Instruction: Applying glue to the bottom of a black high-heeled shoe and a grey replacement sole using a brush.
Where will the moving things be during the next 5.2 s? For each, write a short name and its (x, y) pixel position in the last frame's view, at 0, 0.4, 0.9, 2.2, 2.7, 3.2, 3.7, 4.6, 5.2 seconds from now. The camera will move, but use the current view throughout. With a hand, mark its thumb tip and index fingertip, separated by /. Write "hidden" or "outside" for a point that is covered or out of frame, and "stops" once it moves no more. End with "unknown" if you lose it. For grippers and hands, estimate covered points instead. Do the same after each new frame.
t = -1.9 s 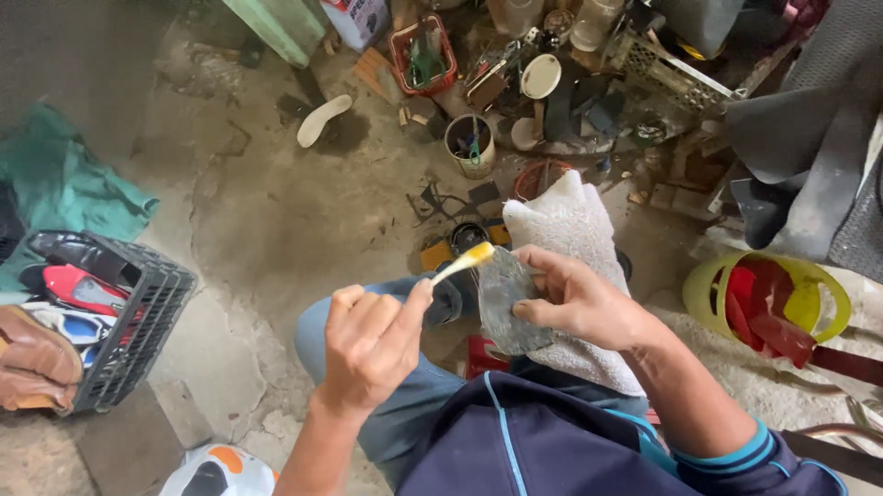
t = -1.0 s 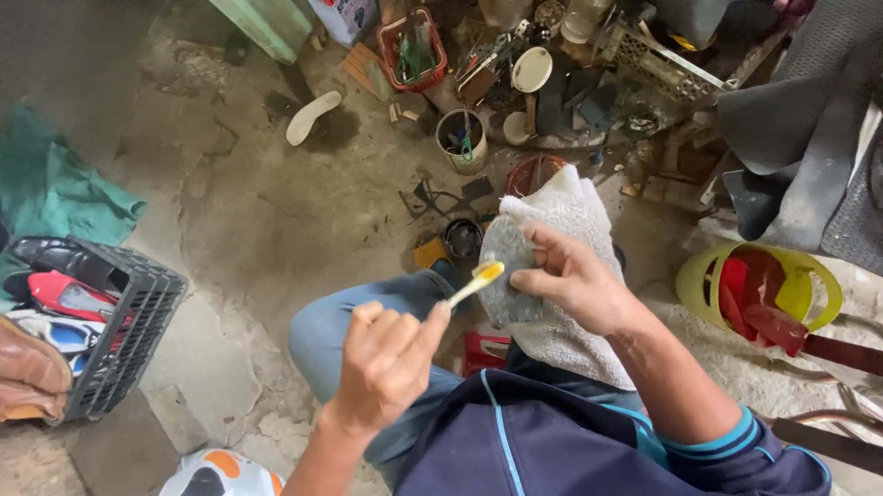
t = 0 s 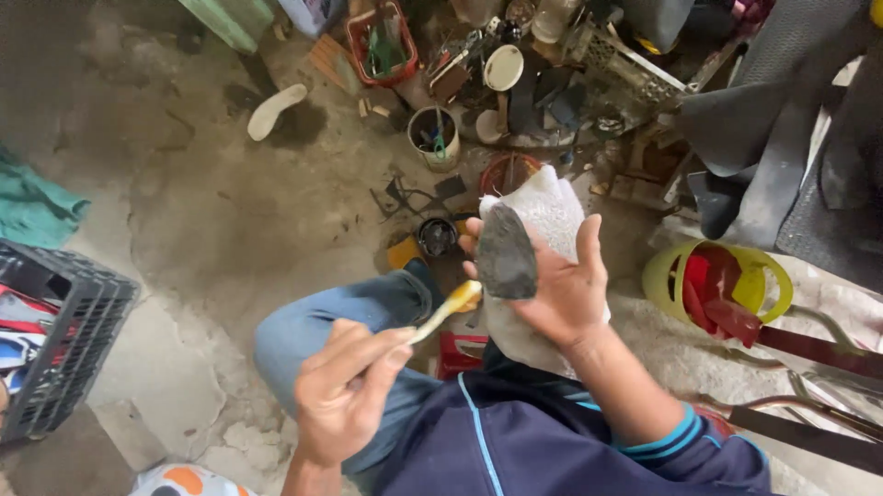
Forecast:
yellow toothbrush used as glue brush: (443, 313) (484, 281) (483, 280) (463, 271) (505, 301) (483, 279) (491, 316) (464, 328) (480, 323)
grey rubber sole piece: (505, 254) (498, 259) (495, 273) (501, 278) (522, 246) (501, 259) (516, 249) (518, 246) (496, 272)
left hand: (403, 349)/(408, 335) (452, 325)/(466, 303) (452, 301)/(456, 290) (439, 297)/(444, 291) (479, 334)/(486, 323) (450, 317)/(458, 300) (447, 348)/(466, 335) (427, 369)/(430, 349) (446, 340)/(450, 329)
right hand: (597, 219)/(490, 212) (603, 224)/(482, 216) (592, 232)/(471, 237) (588, 232)/(477, 238) (615, 215)/(507, 204) (604, 219)/(484, 214) (621, 214)/(504, 202) (631, 212)/(504, 197) (606, 232)/(479, 229)

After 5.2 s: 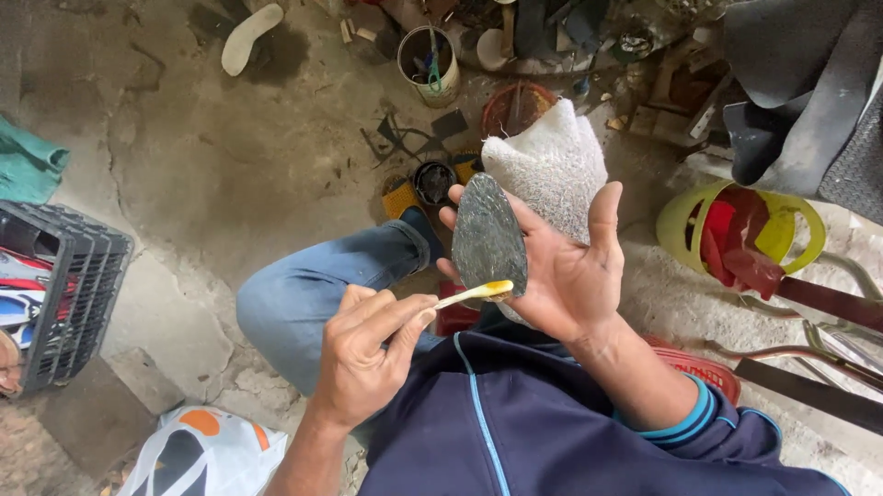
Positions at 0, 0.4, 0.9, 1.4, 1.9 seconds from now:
yellow toothbrush used as glue brush: (469, 293) (461, 276) (439, 246) (397, 220) (448, 241)
grey rubber sole piece: (487, 237) (481, 245) (473, 261) (469, 263) (472, 250)
left hand: (430, 314)/(435, 301) (423, 295)/(429, 286) (412, 274)/(416, 265) (378, 264)/(380, 250) (429, 287)/(438, 270)
right hand: (620, 189)/(468, 186) (603, 196)/(461, 204) (582, 205)/(450, 222) (570, 202)/(444, 228) (563, 194)/(449, 211)

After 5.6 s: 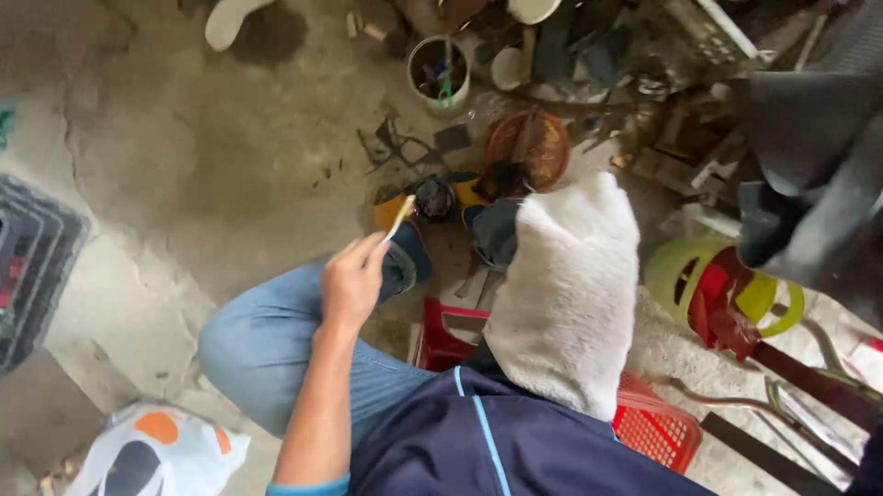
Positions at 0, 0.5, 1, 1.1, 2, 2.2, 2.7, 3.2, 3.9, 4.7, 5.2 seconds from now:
yellow toothbrush used as glue brush: (397, 220) (431, 205) (418, 216) (418, 216) (418, 216) (418, 216) (418, 216) (418, 216) (430, 219) (425, 207) (422, 207)
grey rubber sole piece: hidden hidden hidden (796, 236) (660, 210) (654, 211) (655, 210) (655, 211) (660, 213) (657, 217) (654, 208)
left hand: (384, 242)/(384, 234) (419, 206)/(410, 195) (399, 177)/(376, 173) (495, 210)/(468, 162) (526, 338)/(512, 290) (522, 314)/(540, 297) (503, 304)/(508, 310) (506, 299)/(485, 316) (423, 216)/(421, 222) (420, 227)/(424, 230) (416, 224)/(421, 228)

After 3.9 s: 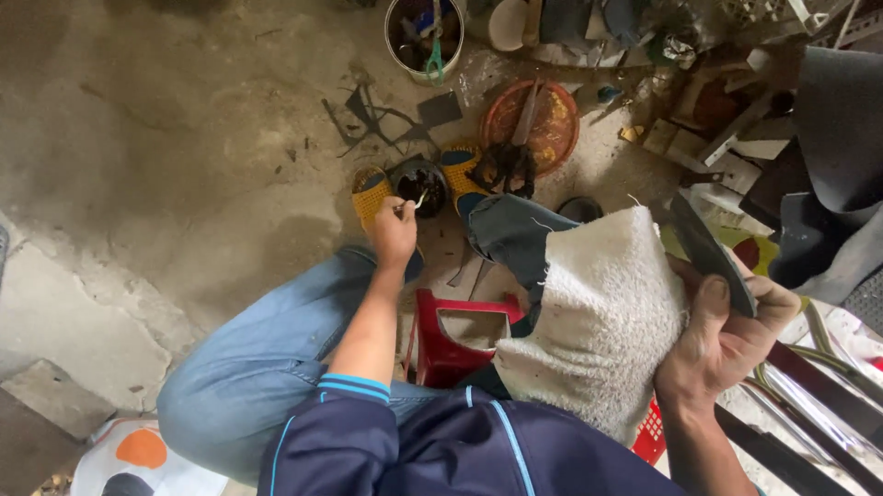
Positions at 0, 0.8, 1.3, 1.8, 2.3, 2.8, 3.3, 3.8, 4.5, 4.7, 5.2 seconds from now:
yellow toothbrush used as glue brush: (417, 204) (410, 190) (407, 191) (409, 202) (421, 194) (364, 223) outside outside outside outside outside
grey rubber sole piece: (712, 255) (704, 254) (706, 249) (708, 249) (702, 254) (703, 256) (547, 421) (549, 458) outside outside outside
left hand: (409, 202)/(407, 208) (407, 214)/(410, 217) (402, 213)/(407, 216) (406, 214)/(400, 228) (406, 204)/(411, 209) (318, 238)/(337, 240) outside outside outside outside outside
right hand: (719, 282)/(742, 295) (711, 280)/(740, 289) (709, 277)/(737, 283) (716, 276)/(739, 286) (713, 272)/(740, 270) (715, 271)/(741, 272) (583, 422)/(579, 395) outside/(563, 411) outside/(536, 430) outside/(533, 428) outside/(514, 482)

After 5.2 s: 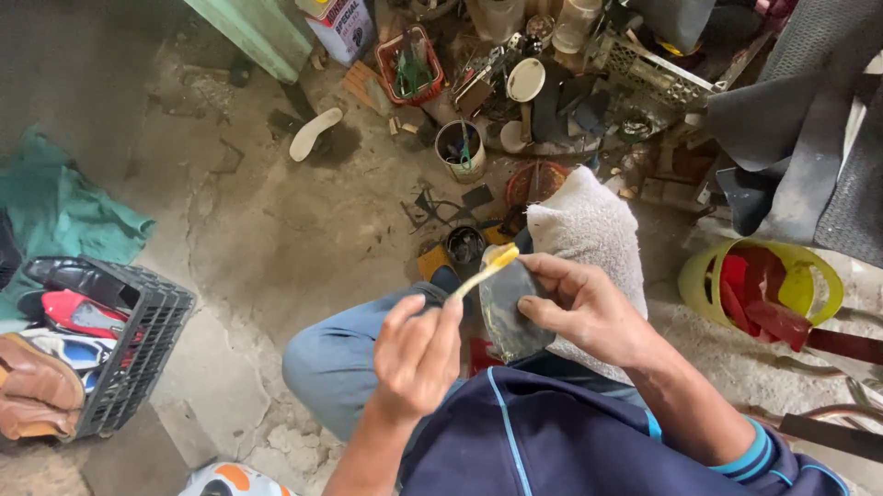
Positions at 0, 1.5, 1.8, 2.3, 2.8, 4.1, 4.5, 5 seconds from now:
yellow toothbrush used as glue brush: (480, 276) (477, 269) (464, 237) (510, 282) (494, 314) (429, 233) (425, 214) (495, 248)
grey rubber sole piece: (515, 303) (538, 310) (535, 330) (555, 264) (572, 214) (511, 242) (491, 262) (515, 251)
left hand: (443, 305)/(453, 296) (436, 316)/(445, 299) (434, 281)/(449, 269) (462, 319)/(479, 304) (449, 344)/(455, 329) (468, 284)/(423, 248) (471, 274)/(416, 229) (470, 278)/(477, 267)
right hand: (515, 303)/(495, 264) (548, 299)/(517, 265) (544, 309)/(510, 275) (567, 259)/(554, 225) (578, 225)/(592, 204) (507, 252)/(525, 237) (492, 285)/(512, 237) (504, 256)/(516, 225)

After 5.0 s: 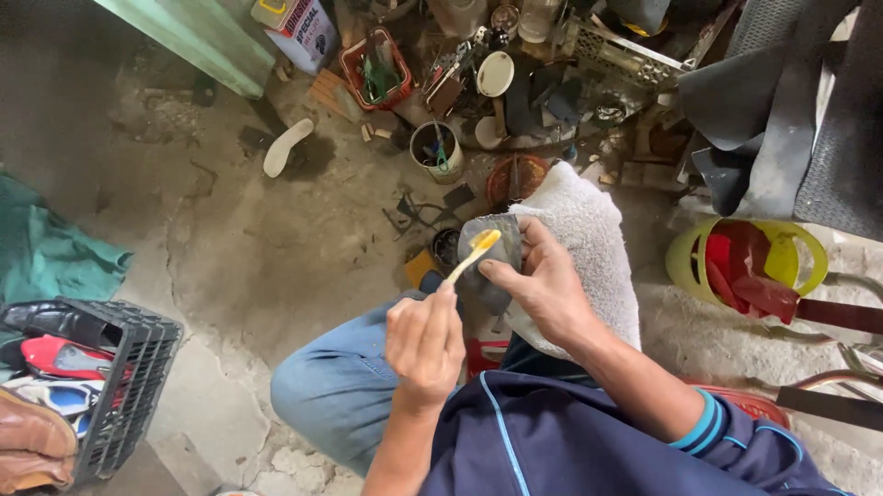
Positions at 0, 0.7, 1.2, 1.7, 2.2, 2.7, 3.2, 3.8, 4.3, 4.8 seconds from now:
yellow toothbrush used as glue brush: (468, 260) (464, 258) (427, 239) (447, 270) (459, 283) (471, 302) (444, 274) (436, 255) (446, 277) (472, 296)
grey rubber sole piece: (491, 259) (497, 267) (496, 269) (497, 269) (510, 258) (523, 245) (504, 272) (486, 291) (499, 268) (520, 235)
left hand: (447, 294)/(452, 283) (439, 292)/(446, 282) (419, 283)/(421, 272) (429, 305)/(424, 297) (431, 316)/(436, 304) (434, 331)/(450, 319) (414, 307)/(425, 295) (415, 294)/(418, 284) (417, 317)/(420, 302) (433, 333)/(445, 313)
right hand: (480, 265)/(489, 232) (485, 272)/(495, 237) (485, 273)/(495, 237) (493, 271)/(494, 243) (508, 258)/(509, 229) (514, 245)/(523, 213) (498, 276)/(497, 243) (484, 296)/(473, 274) (496, 269)/(490, 244) (518, 235)/(524, 212)

